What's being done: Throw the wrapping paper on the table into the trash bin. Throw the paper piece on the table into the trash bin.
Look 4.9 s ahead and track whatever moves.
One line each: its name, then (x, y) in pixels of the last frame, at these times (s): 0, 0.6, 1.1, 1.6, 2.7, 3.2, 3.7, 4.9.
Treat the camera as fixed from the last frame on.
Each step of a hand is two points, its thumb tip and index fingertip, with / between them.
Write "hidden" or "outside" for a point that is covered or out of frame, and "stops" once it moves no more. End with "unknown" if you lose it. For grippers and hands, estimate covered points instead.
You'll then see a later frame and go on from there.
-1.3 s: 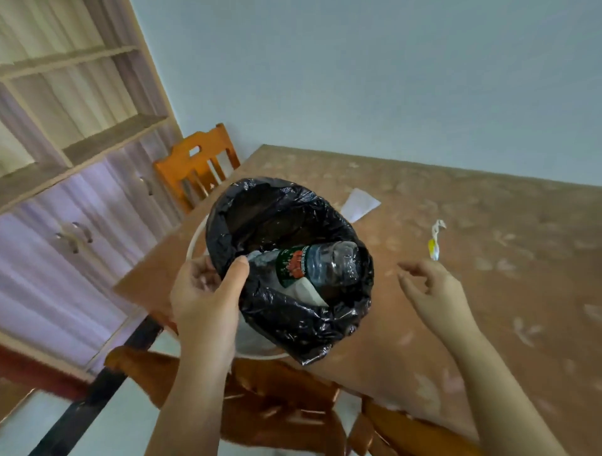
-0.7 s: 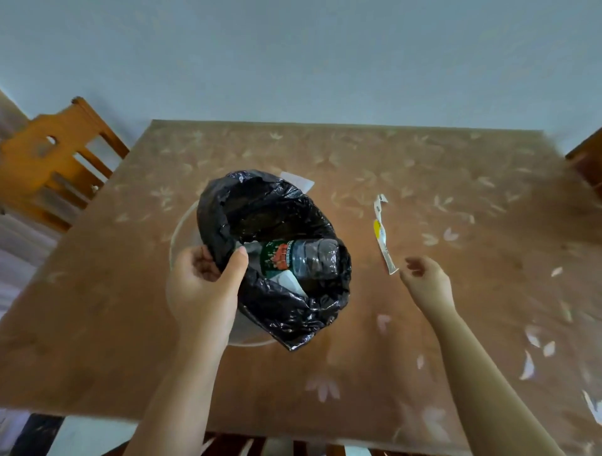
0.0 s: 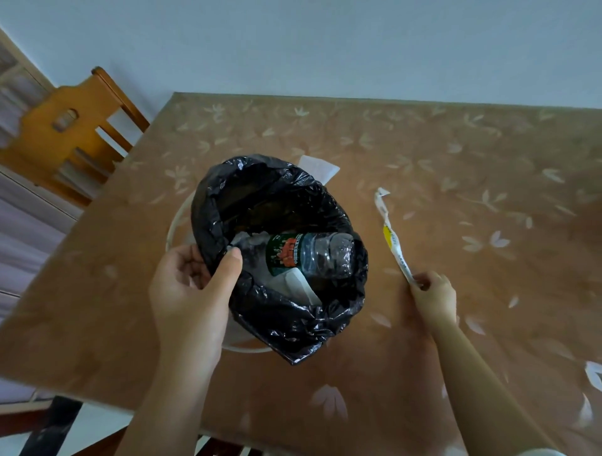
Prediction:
trash bin with black liner: (275, 258) (267, 294) (223, 331) (170, 370) outside outside outside (137, 110)
long white and yellow wrapper: (391, 239) (368, 211) (280, 270) hidden hidden hidden hidden (206, 221)
white folded paper piece: (317, 170) (317, 170) (317, 170) (317, 170) (317, 170) (317, 170) (317, 170) (304, 172)
left hand: (232, 251)/(216, 256) (223, 279)/(203, 289) (173, 318)/(162, 321) (108, 359)/(88, 378) outside outside outside (110, 94)/(114, 97)
right hand: (414, 283)/(413, 280) (419, 295)/(419, 297) (354, 314)/(345, 308) (223, 331)/(211, 325) (131, 335)/(126, 330) (116, 301)/(111, 294) (92, 269)/(92, 262) (284, 174)/(317, 182)

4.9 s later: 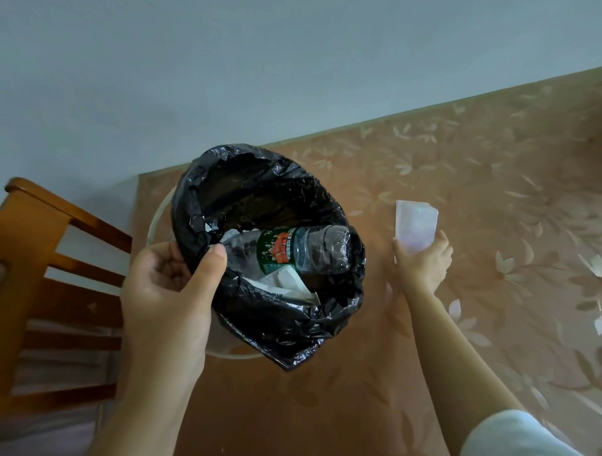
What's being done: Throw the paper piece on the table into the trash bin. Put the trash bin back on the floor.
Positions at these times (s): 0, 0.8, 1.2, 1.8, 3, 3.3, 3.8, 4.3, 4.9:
trash bin with black liner: (267, 254) (207, 298) outside outside hidden hidden hidden hidden outside
white folded paper piece: (415, 226) (381, 247) (308, 325) outside outside stops
left hand: (219, 249)/(201, 245) (131, 298)/(115, 305) outside outside unknown
right hand: (394, 238)/(440, 233) (373, 266)/(410, 252) (292, 390)/(349, 342) outside unknown

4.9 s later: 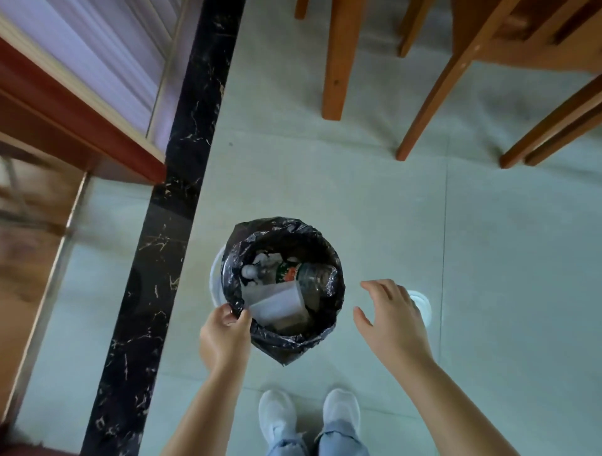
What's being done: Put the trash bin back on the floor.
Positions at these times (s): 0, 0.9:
trash bin with black liner: (280, 287) (316, 265)
left hand: (241, 307)/(234, 306) (287, 297)/(278, 297)
right hand: (357, 306)/(361, 285) (345, 292)/(349, 279)

